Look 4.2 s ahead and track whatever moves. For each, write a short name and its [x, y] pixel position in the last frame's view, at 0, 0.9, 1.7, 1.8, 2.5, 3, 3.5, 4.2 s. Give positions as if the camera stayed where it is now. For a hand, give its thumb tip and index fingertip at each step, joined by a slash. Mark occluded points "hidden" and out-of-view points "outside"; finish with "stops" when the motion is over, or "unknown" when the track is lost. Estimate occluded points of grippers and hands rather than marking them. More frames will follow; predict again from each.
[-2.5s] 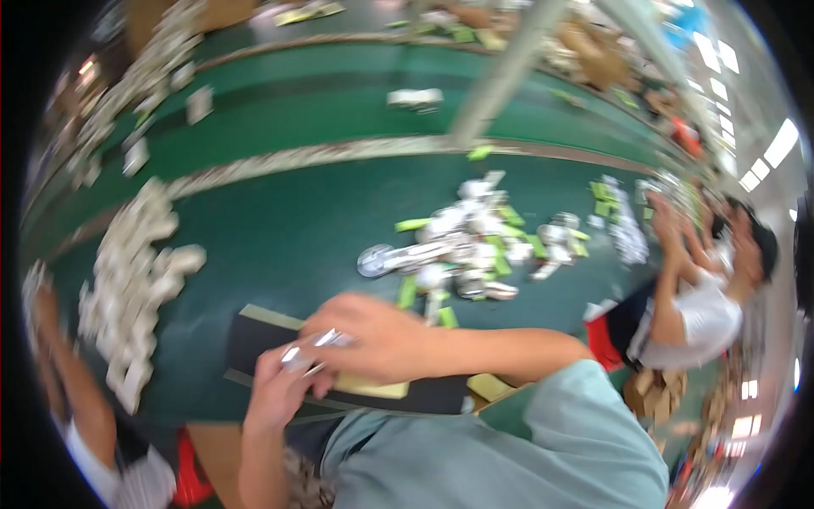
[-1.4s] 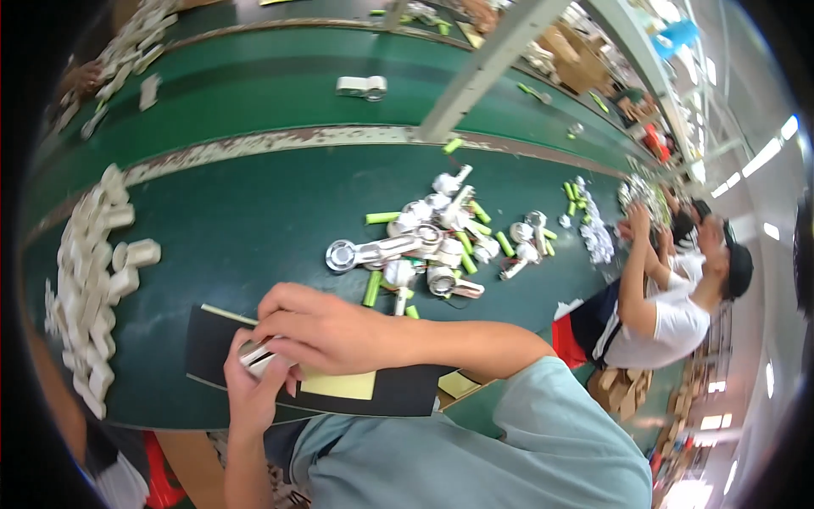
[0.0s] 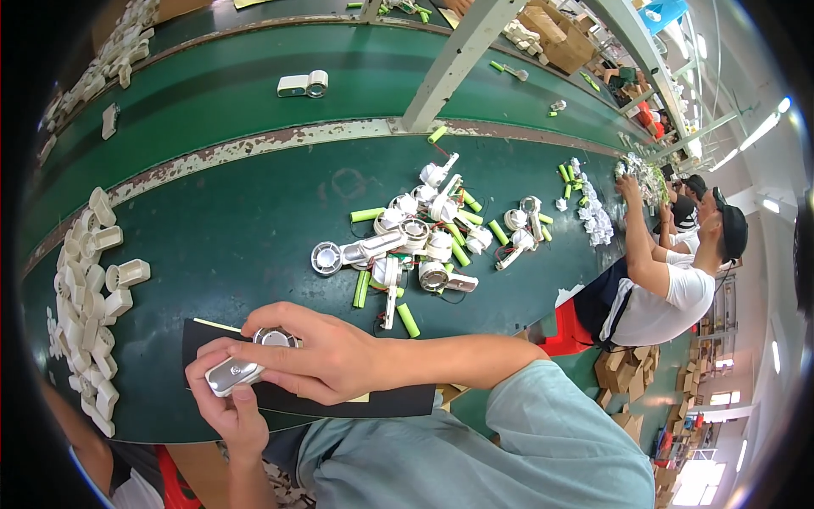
white handheld fan with chrome front: [251, 361] [257, 368] [204, 405] [202, 404] [160, 447] [170, 410] [194, 394] [185, 168]
left hand: [243, 388]/[222, 349] [286, 392]/[240, 359] [323, 367]/[277, 337] [319, 364]/[277, 336] [269, 388]/[265, 361] [267, 367]/[258, 331] [274, 343]/[264, 304] [206, 275]/[174, 250]
right hand: [273, 374]/[236, 346] [256, 327]/[255, 332] [293, 286]/[292, 324] [288, 276]/[286, 317] [279, 370]/[253, 329] [280, 329]/[250, 314] [290, 319]/[262, 295] [348, 242]/[316, 213]

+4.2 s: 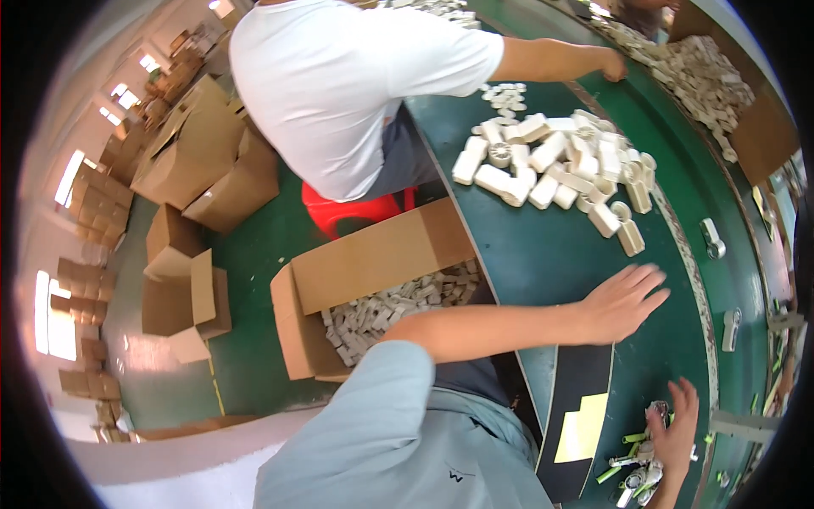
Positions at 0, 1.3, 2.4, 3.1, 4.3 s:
white plastic fan shell: [627, 229] [666, 355] [624, 384] [612, 388] hidden
chrome fan front with green battery: [658, 414] [733, 427] [652, 395] [645, 388] hidden
left hand: [646, 317]/[666, 290] [670, 346]/[669, 329] [618, 377]/[624, 381] [621, 380]/[621, 385] [596, 384]/[611, 382]
right hand: [661, 415]/[678, 387] [731, 433]/[748, 408] [642, 424]/[648, 412] [652, 407]/[661, 379] [281, 463]/[247, 461]

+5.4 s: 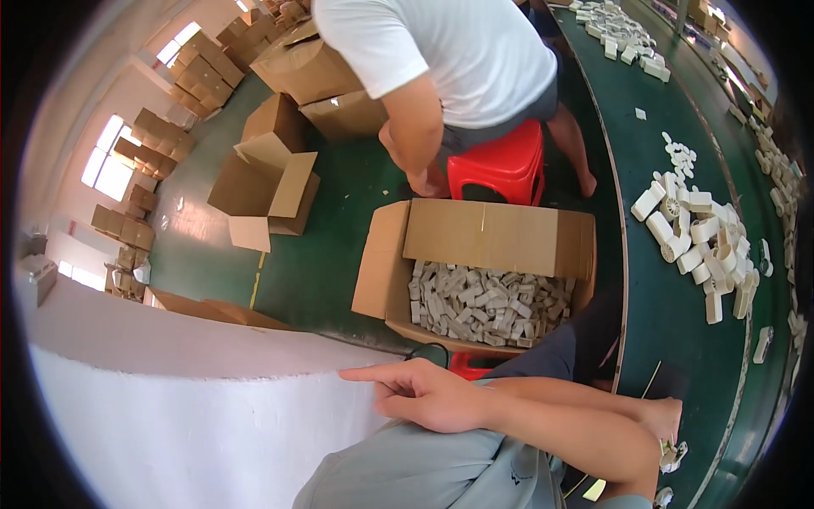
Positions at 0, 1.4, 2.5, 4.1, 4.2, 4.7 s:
white plastic fan shell: [666, 453] [666, 441] [666, 432] [663, 425] [661, 424] [670, 438]
chrome fan front with green battery: [678, 454] [681, 439] [680, 443] [687, 431] [686, 429] [684, 441]
left hand: [667, 421]/[676, 427] [664, 442]/[665, 439] [668, 426]/[675, 426] [655, 416]/[670, 425] [656, 419]/[670, 425] [667, 425]/[676, 431]
right hand: [385, 408]/[340, 372] [464, 432]/[421, 398] [612, 453]/[622, 457] [665, 438]/[674, 432] [662, 438]/[670, 431] [685, 462]/[704, 445]

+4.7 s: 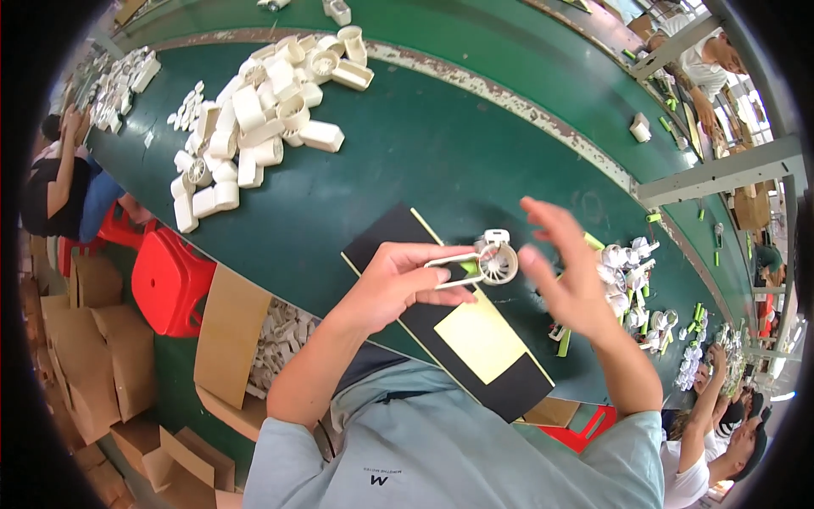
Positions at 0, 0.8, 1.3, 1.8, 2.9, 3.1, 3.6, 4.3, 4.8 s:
white plastic fan shell: [474, 267] [459, 289] [474, 294] [471, 297] [492, 282] [492, 276] [448, 286] [515, 282] [531, 284]
chrome fan front with green battery: [495, 242] [507, 251] [480, 269] [480, 276] [508, 266] [508, 259] [474, 272] [520, 275] [537, 277]
left hand: [445, 274]/[472, 249] [462, 309]/[465, 274] [485, 305]/[473, 280] [480, 302]/[471, 274] [494, 304]/[484, 273] [496, 303]/[481, 277] [464, 296]/[466, 259] [517, 313]/[504, 274] [526, 322]/[506, 282]
right hand: [528, 255]/[525, 208] [533, 263]/[521, 232] [504, 292]/[500, 255] [507, 304]/[504, 266] [542, 283]/[535, 251] [548, 276]/[541, 245] [497, 299]/[495, 240] [549, 239]/[517, 243] [565, 242]/[532, 240]

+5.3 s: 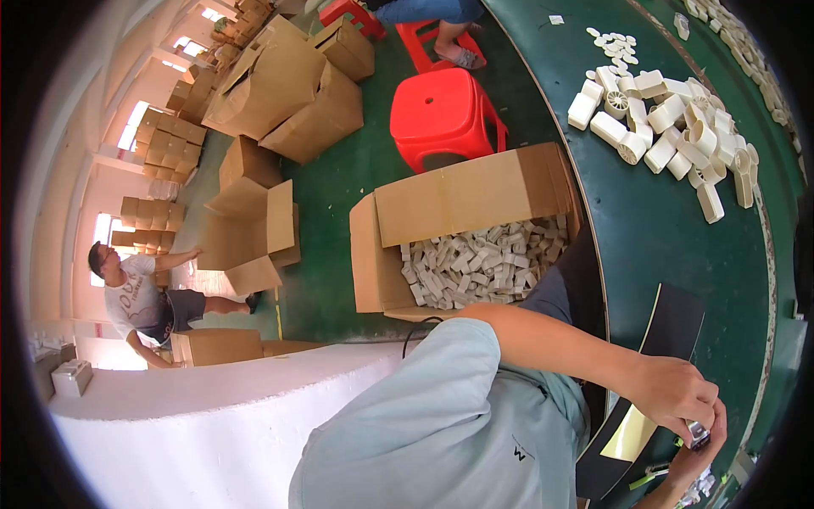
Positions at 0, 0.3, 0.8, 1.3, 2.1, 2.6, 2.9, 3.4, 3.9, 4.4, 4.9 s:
white plastic fan shell: [693, 434] [683, 439] [718, 387] [719, 384] [724, 414] [734, 406] [739, 395] [790, 314] [798, 216] stops
chrome fan front with green battery: [698, 434] [689, 440] [726, 393] hidden hidden hidden [732, 411] [788, 315] [797, 217] stops
black foam sheet with yellow backing: [645, 397] [645, 397] [645, 397] [645, 397] [645, 397] [645, 397] [645, 397] [647, 380] [653, 352] [658, 349] [659, 362]
left hand: [679, 449]/[700, 426] [668, 460]/[688, 434] [683, 429]/[698, 393] [689, 400]/[703, 374] [672, 415]/[708, 389] [676, 418]/[706, 390] [684, 412]/[712, 381] [651, 388]/[696, 370] [675, 342]/[704, 322] [684, 328]/[707, 311] [695, 341]/[720, 324]
right hand: [723, 422]/[716, 399] [732, 419]/[715, 408] [729, 400]/[716, 387] [741, 373]/[708, 375] [729, 417]/[717, 402] [732, 416]/[717, 401] [728, 408]/[728, 389] [776, 335]/[777, 330] [693, 416]/[717, 392] [705, 430]/[710, 431] [707, 460]/[728, 439]

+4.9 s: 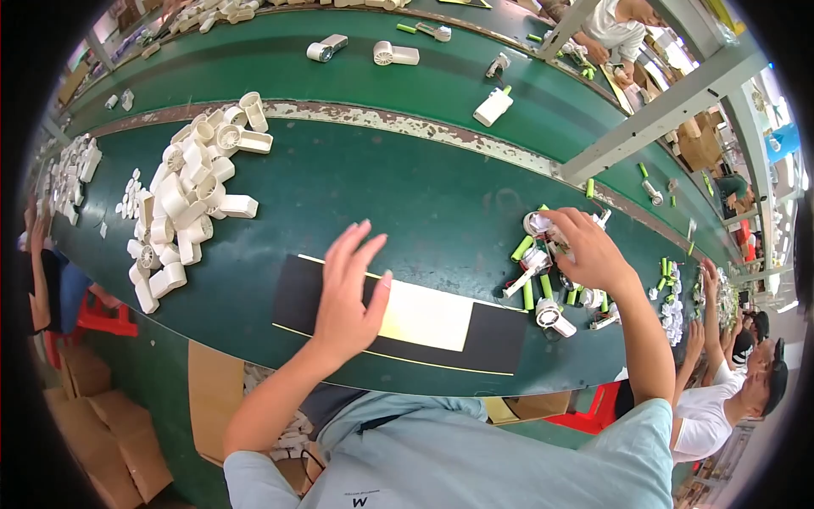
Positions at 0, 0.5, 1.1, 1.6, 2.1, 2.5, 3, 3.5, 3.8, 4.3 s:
white plastic fan shell: [173, 196] [173, 196] [196, 182] [358, 301] [346, 339] [366, 332] [372, 336] [377, 352] [383, 350] [380, 317]
chrome fan front with green battery: [544, 229] [587, 207] [456, 255] [457, 293] [405, 297] [419, 306] [442, 287] [436, 296] [434, 301] [397, 285]
left hand: [382, 275]/[379, 236] [265, 192]/[228, 164] [245, 186]/[225, 150] [378, 251]/[395, 214] [343, 292]/[397, 287] [380, 320]/[386, 283] [397, 334]/[407, 289] [397, 342]/[412, 299] [399, 339]/[418, 314] [387, 316]/[401, 306]
right hand: [564, 249]/[553, 216] [584, 215]/[578, 198] [458, 281]/[465, 241] [489, 320]/[470, 270] [424, 307]/[407, 284] [433, 316]/[426, 281] [460, 294]/[456, 263] [453, 301]/[449, 268] [450, 306]/[450, 272] [456, 297]/[455, 270]

